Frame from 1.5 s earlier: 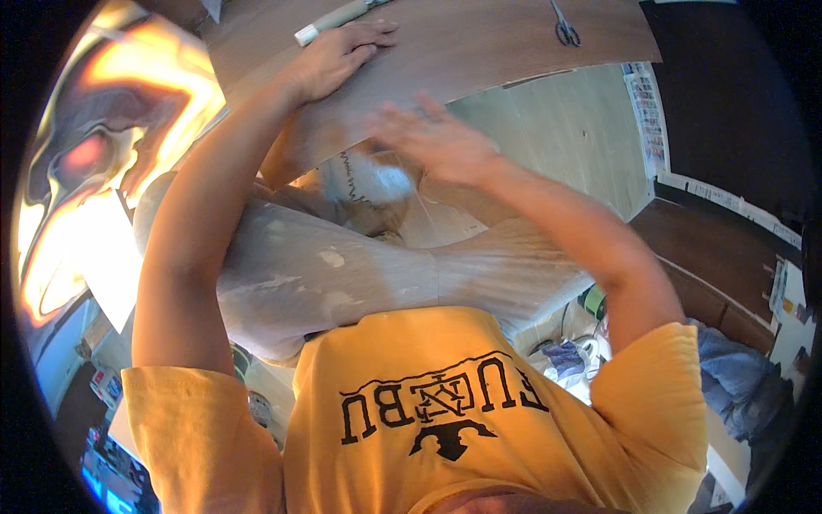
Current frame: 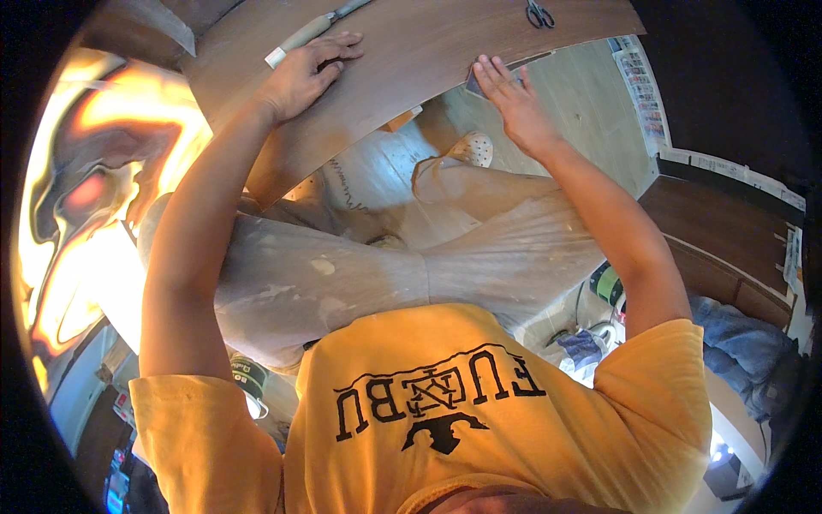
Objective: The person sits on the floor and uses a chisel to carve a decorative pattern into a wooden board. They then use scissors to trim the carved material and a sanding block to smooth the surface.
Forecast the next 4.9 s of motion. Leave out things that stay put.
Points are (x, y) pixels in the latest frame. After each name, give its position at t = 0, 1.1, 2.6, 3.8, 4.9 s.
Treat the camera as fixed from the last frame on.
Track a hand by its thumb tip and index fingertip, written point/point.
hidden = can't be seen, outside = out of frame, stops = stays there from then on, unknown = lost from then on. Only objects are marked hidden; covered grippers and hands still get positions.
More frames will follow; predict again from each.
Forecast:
dark gray sandpaper piece: (477, 82) (433, 50) (436, 52) (441, 68) (596, 109)
left hand: (335, 64)/(355, 49) (244, 75)/(250, 47) (311, 159)/(310, 112) (290, 215)/(300, 168) (518, 77)/(544, 60)
right hand: (513, 100)/(473, 66) (454, 74)/(439, 34) (442, 77)/(430, 38) (444, 94)/(433, 63) (611, 115)/(604, 101)

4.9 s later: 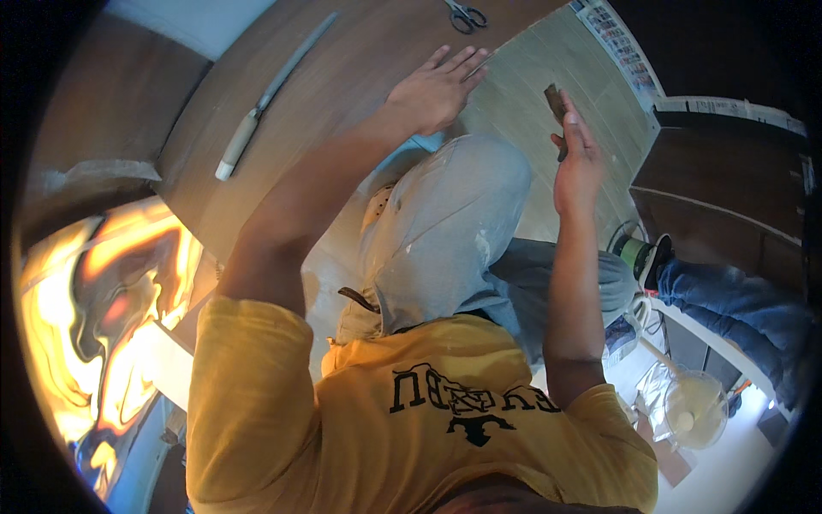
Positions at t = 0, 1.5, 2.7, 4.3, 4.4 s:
long metal file with pale handle: (262, 104) (262, 104) (288, 77) (497, 92) (500, 93)
dark gray sandpaper piece: (556, 108) (434, 91) (370, 12) stops
left hand: (466, 97)/(487, 68) (381, 45)/(382, 37) (299, 69)/(284, 62) (386, 26)/(378, 3) (387, 25)/(379, 2)
right hand: (572, 113)/(564, 95) (444, 133)/(433, 102) (364, 76)/(367, 53) (464, 94)/(477, 92) (466, 91)/(478, 90)

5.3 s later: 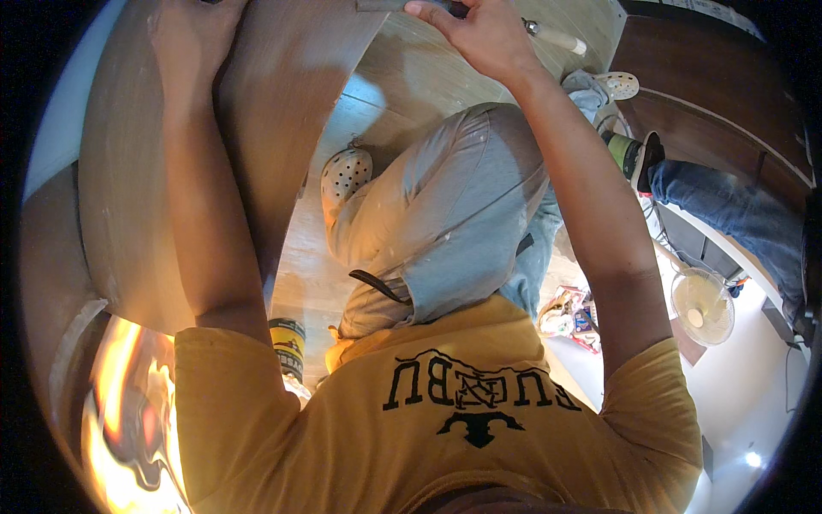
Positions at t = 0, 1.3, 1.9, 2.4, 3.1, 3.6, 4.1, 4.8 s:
long metal file with pale handle: (465, 12) (415, 75) (495, 85) (500, 242) (686, 252) (541, 122) (463, 98) (441, 87)
left hand: outside outside outside (279, 21)/(321, 44) (233, 63)/(207, 36) (232, 33)/outside (214, 8)/outside (216, 11)/outside
right hand: (399, 18)/(416, 20) (342, 90)/(363, 68) (419, 69)/(413, 31) (441, 181)/(425, 61) (658, 248)/(641, 215) (507, 152)/(501, 98) (453, 138)/(448, 91) (443, 137)/(433, 89)

